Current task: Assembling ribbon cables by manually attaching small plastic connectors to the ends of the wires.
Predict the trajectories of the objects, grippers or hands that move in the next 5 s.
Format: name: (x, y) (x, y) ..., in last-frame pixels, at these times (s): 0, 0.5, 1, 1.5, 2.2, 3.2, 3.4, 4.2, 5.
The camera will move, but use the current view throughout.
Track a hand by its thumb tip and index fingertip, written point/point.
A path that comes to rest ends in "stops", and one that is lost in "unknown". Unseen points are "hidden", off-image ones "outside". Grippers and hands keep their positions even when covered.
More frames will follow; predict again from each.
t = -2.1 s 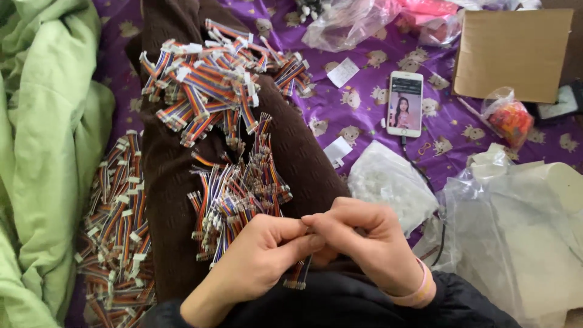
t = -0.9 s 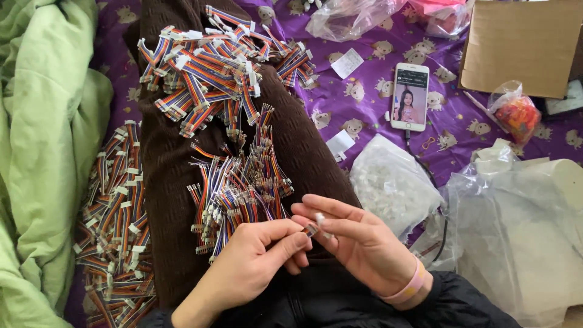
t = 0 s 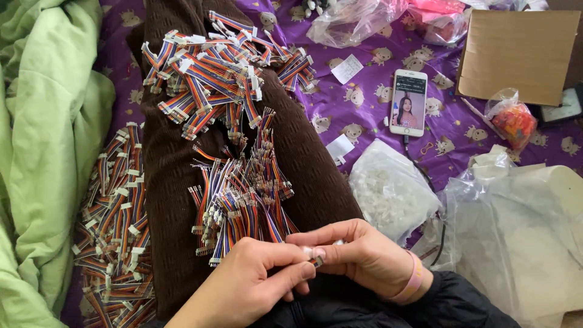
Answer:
rainbow ribbon cable: (314, 262) (307, 261) (306, 256) (304, 247) (308, 243) (270, 167) (267, 155) (250, 105) (250, 105)
rainbow ribbon cable: hidden hidden hidden hidden hidden hidden hidden (304, 171) (318, 186)
small white plastic connector: (309, 252) (317, 253) (314, 253) (311, 243) (316, 238) (281, 162) hidden hidden hidden
left hand: (313, 271)/(305, 293) (310, 268)/(303, 290) (308, 264)/(301, 282) (310, 253)/(301, 271) (310, 250)/(321, 250) (258, 178)/(274, 175) (260, 151)/(251, 102) (300, 229)/(316, 211) (311, 244)/(321, 225)
right hand: (314, 257)/(290, 241) (321, 255)/(310, 250) (316, 253)/(307, 249) (314, 250)/(308, 242) (318, 240)/(312, 235) (311, 212)/(302, 212) (295, 243)/(306, 241) (313, 236)/(328, 247) (348, 187)/(345, 165)

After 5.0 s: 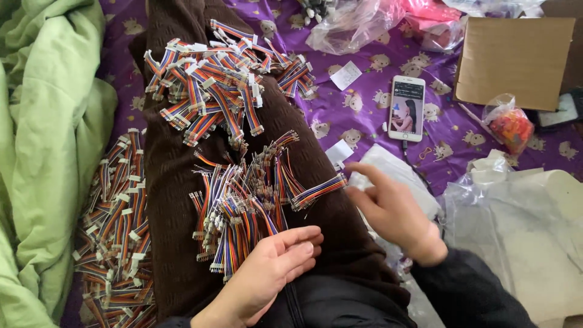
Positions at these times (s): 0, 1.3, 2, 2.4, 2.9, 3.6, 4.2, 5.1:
rainbow ribbon cable: hidden (309, 267) (306, 226) (317, 251) (317, 237) (317, 256) (313, 254) (309, 254)
rainbow ribbon cable: (319, 191) (296, 187) stops
small white plastic connector: hidden hidden (338, 226) (323, 244) (328, 235) (325, 244) (323, 250) (319, 251)
left hand: (312, 249)/(322, 231) (325, 244)/(329, 266) (308, 234)/(319, 234) (316, 260)/(319, 277) (314, 242)/(319, 258) (317, 266)/(315, 284) (315, 264)/(305, 282) (310, 261)/(307, 277)
right hand: (348, 192)/(345, 171) (324, 225)/(312, 228) (347, 214)/(325, 201) (323, 246)/(311, 239) (327, 239)/(308, 209) (327, 251)/(317, 247) (327, 249)/(316, 245) (323, 252)/(315, 247)

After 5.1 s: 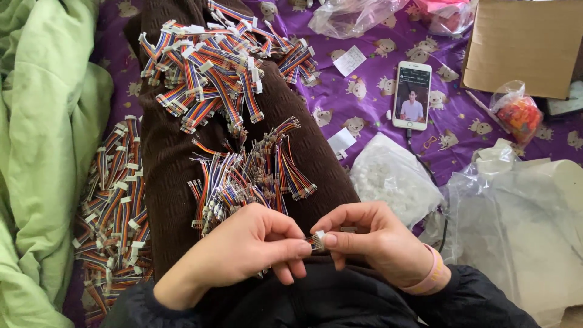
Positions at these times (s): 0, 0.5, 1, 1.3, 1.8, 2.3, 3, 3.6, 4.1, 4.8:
rainbow ribbon cable: (310, 242) (305, 237) (301, 236) (302, 234) (303, 237) (303, 236) (303, 236) (301, 235) (308, 231) (305, 226)
small white plastic connector: (320, 240) (315, 234) (311, 234) (311, 232) (313, 233) (314, 233) (314, 226) (311, 228) (316, 226) (316, 223)
left hand: (311, 250)/(308, 265) (309, 239)/(303, 258) (301, 240)/(298, 259) (302, 238)/(295, 256) (302, 237)/(298, 249) (300, 231)/(290, 238) (306, 228)/(290, 244) (302, 228)/(297, 235) (306, 228)/(298, 233) (304, 230)/(294, 238)
right hand: (324, 241)/(315, 236) (315, 237)/(311, 231) (312, 237)/(307, 231) (311, 234)/(308, 228) (314, 234)/(309, 227) (317, 233)/(309, 227) (315, 229)/(309, 224) (312, 231)/(308, 225) (314, 229)/(310, 224) (316, 226)/(311, 220)

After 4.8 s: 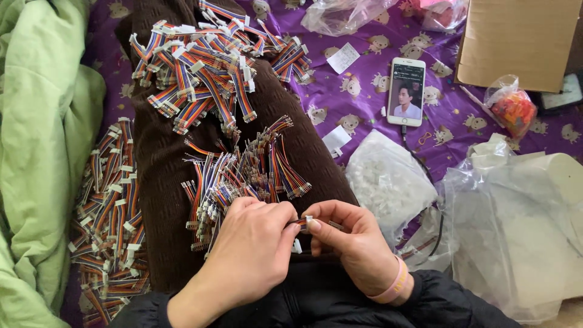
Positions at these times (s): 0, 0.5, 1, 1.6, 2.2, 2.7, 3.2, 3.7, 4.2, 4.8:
rainbow ribbon cable: (299, 224) (253, 160) (209, 97) stops
rainbow ribbon cable: (291, 174) (285, 169) (290, 168) (301, 192) (300, 180) (288, 206) (301, 259) (311, 212) (312, 226) (316, 244)
small white plastic connector: (309, 221) (258, 142) (209, 63) stops
small white plastic connector: hidden hidden hidden hidden hidden hidden hidden hidden (319, 216) (316, 237)
left hand: (298, 228)/(288, 236) (231, 116)/(226, 73) (282, 194)/(287, 180) (289, 212)/(293, 220) (309, 204)/(320, 202) (279, 189)/(301, 182) (324, 236)/(334, 252) (319, 216)/(327, 233) (314, 234)/(325, 232) (314, 253)/(324, 256)
right hand: (310, 224)/(305, 218) (298, 190)/(312, 184) (302, 184)/(310, 190) (324, 219)/(339, 231) (313, 218)/(329, 249) (304, 232)/(310, 254) (306, 221)/(296, 219) (323, 195)/(304, 202) (323, 225)/(303, 193) (319, 239)/(306, 218)

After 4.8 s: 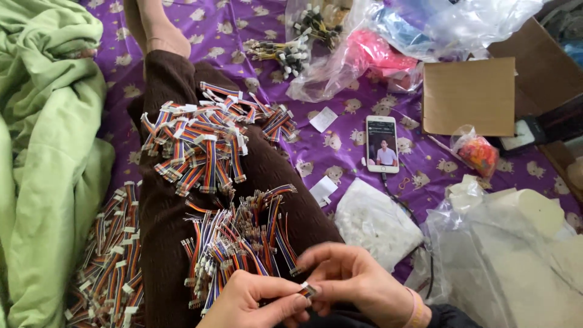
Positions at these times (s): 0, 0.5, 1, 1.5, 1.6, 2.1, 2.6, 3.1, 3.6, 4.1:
rainbow ribbon cable: (306, 293) (304, 292) (302, 293) (298, 277) (297, 280) (295, 277) (273, 238) hidden hidden hidden
small white plastic connector: (308, 287) (314, 285) (310, 286) (307, 274) (307, 277) (304, 277) (281, 233) hidden hidden hidden
bunch of ribbon cables with white connectors: (196, 143) (196, 143) (196, 143) (196, 143) (196, 143) (196, 143) (196, 143) (196, 143) (211, 132) (235, 109)
left hand: (306, 303)/(316, 305) (304, 302)/(299, 321) (303, 300)/(299, 315) (301, 287)/(298, 306) (296, 290)/(285, 311) (293, 284)/(281, 299) (271, 242)/(269, 255) (210, 190)/(171, 104) (211, 160)/(202, 104) (234, 111)/(243, 60)
right hand: (310, 289)/(298, 269) (316, 286)/(308, 279) (313, 288)/(305, 282) (308, 280)/(304, 274) (307, 282)/(303, 276) (305, 281)/(301, 275) (298, 258)/(291, 244) (241, 121)/(251, 119) (206, 105)/(222, 112) (241, 73)/(238, 83)

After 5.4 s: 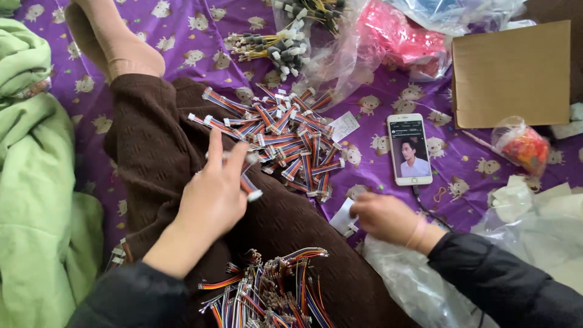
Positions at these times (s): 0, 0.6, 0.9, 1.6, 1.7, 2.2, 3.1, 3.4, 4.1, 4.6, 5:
handful of white plastic connectors: hidden hidden hidden hidden hidden hidden hidden hidden (417, 272) (426, 320) outside
left hand: (237, 191)/(246, 149) (232, 201)/(217, 155) (219, 209)/(211, 160) (271, 264)/(274, 213) (292, 321)/(297, 263) outside outside outside outside outside outside
right hand: (362, 219)/(353, 219) (348, 249)/(344, 241) (346, 225)/(347, 221) (432, 323)/(413, 319) (443, 297)/(434, 290) (404, 304)/(417, 311) (379, 260)/(387, 234) (382, 246)/(377, 218) (414, 242)/(404, 250) (410, 283)/(392, 270) outside

